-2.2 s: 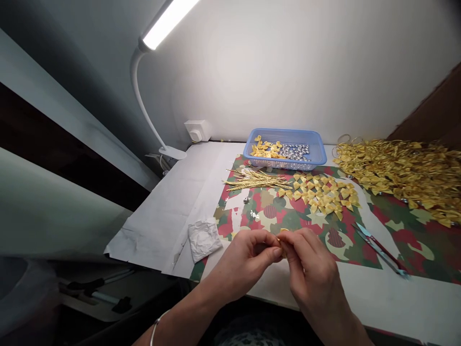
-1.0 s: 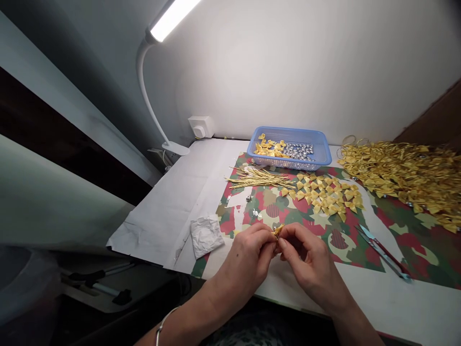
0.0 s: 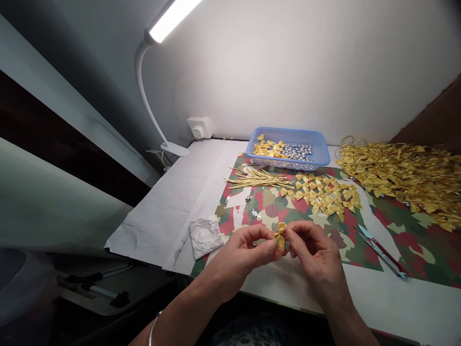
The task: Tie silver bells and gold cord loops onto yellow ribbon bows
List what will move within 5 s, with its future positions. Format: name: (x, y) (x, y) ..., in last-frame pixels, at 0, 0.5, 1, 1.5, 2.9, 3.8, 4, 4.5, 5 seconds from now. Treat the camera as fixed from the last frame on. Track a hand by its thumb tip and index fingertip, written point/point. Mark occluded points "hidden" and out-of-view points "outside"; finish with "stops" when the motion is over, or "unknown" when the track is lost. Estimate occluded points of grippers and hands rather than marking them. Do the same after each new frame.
yellow ribbon bow with silver bell and gold loop: (281, 237) (281, 240) (272, 238) (277, 246) (318, 239) (293, 236) (286, 231) (299, 233) (317, 227)
red and teal thread snips: (382, 251) (382, 251) (382, 251) (382, 251) (373, 243) (319, 243) (327, 228) (363, 237) (363, 237)
left hand: (282, 240)/(277, 247) (277, 243)/(273, 248) (276, 234)/(253, 244) (281, 246)/(264, 245) (326, 242)/(317, 238) (296, 241)/(293, 231) (290, 236)/(287, 230) (307, 234)/(302, 223) (320, 222)/(300, 214)
right hand: (289, 231)/(286, 234) (303, 221)/(303, 226) (292, 229)/(291, 235) (303, 228)/(304, 233) (376, 260)/(360, 243) (320, 249)/(309, 245) (334, 239)/(328, 227) (309, 224)/(305, 244) (332, 231)/(316, 242)

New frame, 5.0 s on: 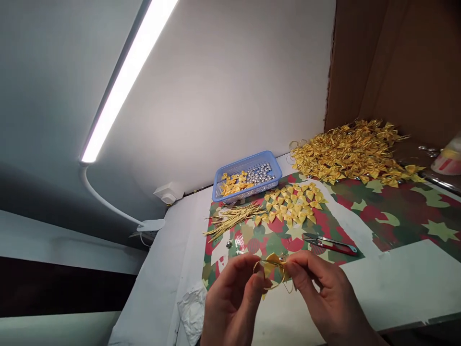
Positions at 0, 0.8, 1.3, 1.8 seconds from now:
yellow ribbon bow with silver bell and gold loop: (274, 266) (280, 275) (282, 281) (271, 291)
left hand: (264, 269)/(257, 260) (278, 280)/(272, 268) (272, 286)/(273, 289) (270, 289)/(261, 268)
right hand: (289, 264)/(285, 278) (293, 274)/(286, 281) (302, 255)/(281, 261) (274, 286)/(272, 276)

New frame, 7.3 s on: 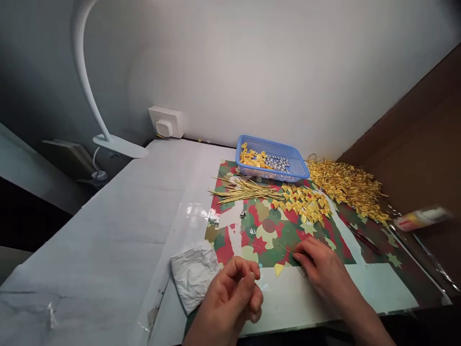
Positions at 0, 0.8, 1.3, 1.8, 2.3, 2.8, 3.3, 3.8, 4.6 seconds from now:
sewing needle with thread: (288, 251) (330, 324) outside outside outside outside outside outside outside
left hand: (262, 272)/(254, 288) (298, 293)/(298, 303) outside outside outside outside outside outside outside
right hand: (297, 250)/(300, 261) (312, 304)/(317, 321) (325, 316)/(314, 321) (350, 340)/(334, 334) (342, 318)/(327, 315) outside/(334, 328) (341, 332)/(318, 329) (334, 323)/(309, 308) (347, 315)/(318, 303)

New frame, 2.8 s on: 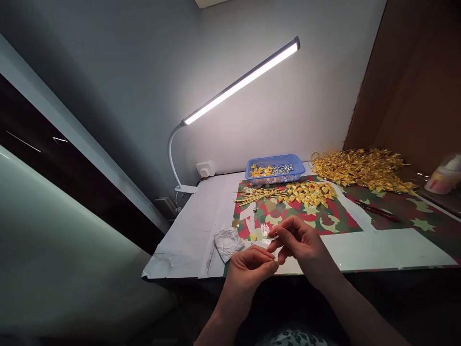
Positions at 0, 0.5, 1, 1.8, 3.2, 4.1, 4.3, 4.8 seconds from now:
yellow ribbon bow: hidden hidden hidden hidden (277, 196) (284, 190) (290, 187) (299, 207)
sewing needle with thread: (274, 238) (268, 241) (264, 236) (275, 233) (299, 218) (351, 209) (353, 208) hidden
left hand: (280, 261)/(278, 267) (277, 259)/(267, 270) (275, 261)/(277, 271) (278, 256)/(265, 263) (287, 253)/(275, 254) (283, 188)/(279, 186) (289, 190)/(284, 188) (296, 221)/(289, 207)
right hand: (276, 227)/(278, 235) (269, 228)/(271, 237) (268, 226)/(268, 231) (278, 225)/(276, 230) (303, 218)/(301, 221) (351, 211)/(341, 218) (348, 210)/(339, 212) (303, 209)/(305, 227)

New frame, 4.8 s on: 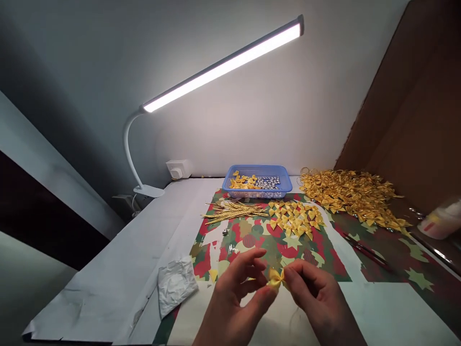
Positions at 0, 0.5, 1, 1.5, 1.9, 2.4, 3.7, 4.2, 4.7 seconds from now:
yellow ribbon bow: (277, 279) (247, 280) (254, 271) (250, 266) (237, 263) (231, 257) (242, 283) (242, 288) (241, 291)
sewing needle with thread: hidden hidden hidden hidden (258, 277) (249, 274) hidden hidden hidden
left hand: (272, 283)/(266, 254) (262, 292)/(262, 287) (260, 280)/(259, 276) (255, 272)/(257, 269) (248, 275)/(247, 268) (237, 275)/(242, 268) (253, 289)/(259, 290) (254, 292)/(259, 295) (254, 294)/(260, 300)
right hand: (284, 266)/(283, 290) (261, 275)/(266, 300) (273, 278)/(272, 270) (269, 280)/(264, 284) (262, 280)/(254, 278) (257, 278)/(249, 278) (271, 296)/(255, 292) (275, 297)/(258, 298) (273, 299)/(256, 300)

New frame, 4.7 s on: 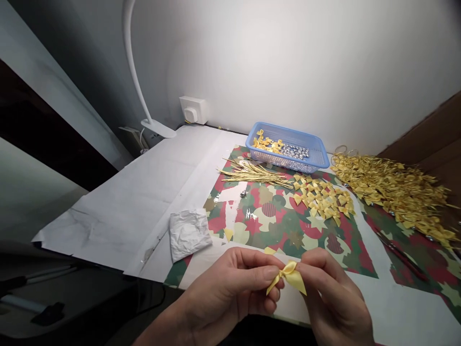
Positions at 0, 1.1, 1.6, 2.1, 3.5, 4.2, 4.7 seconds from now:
yellow ribbon bow: (287, 275) (287, 277) (288, 278) (288, 278) (286, 278) (278, 267) (286, 266)
left hand: (283, 270)/(289, 278) (285, 275)/(285, 272) (284, 277)/(288, 278) (285, 279)/(290, 283) (285, 280)/(288, 281) (280, 266)/(284, 269) (287, 262)/(287, 264)
right hand: (299, 276)/(283, 275) (297, 279)/(283, 281) (298, 285)/(282, 281) (297, 282)/(281, 282) (294, 282)/(277, 281) (291, 286)/(272, 285) unknown

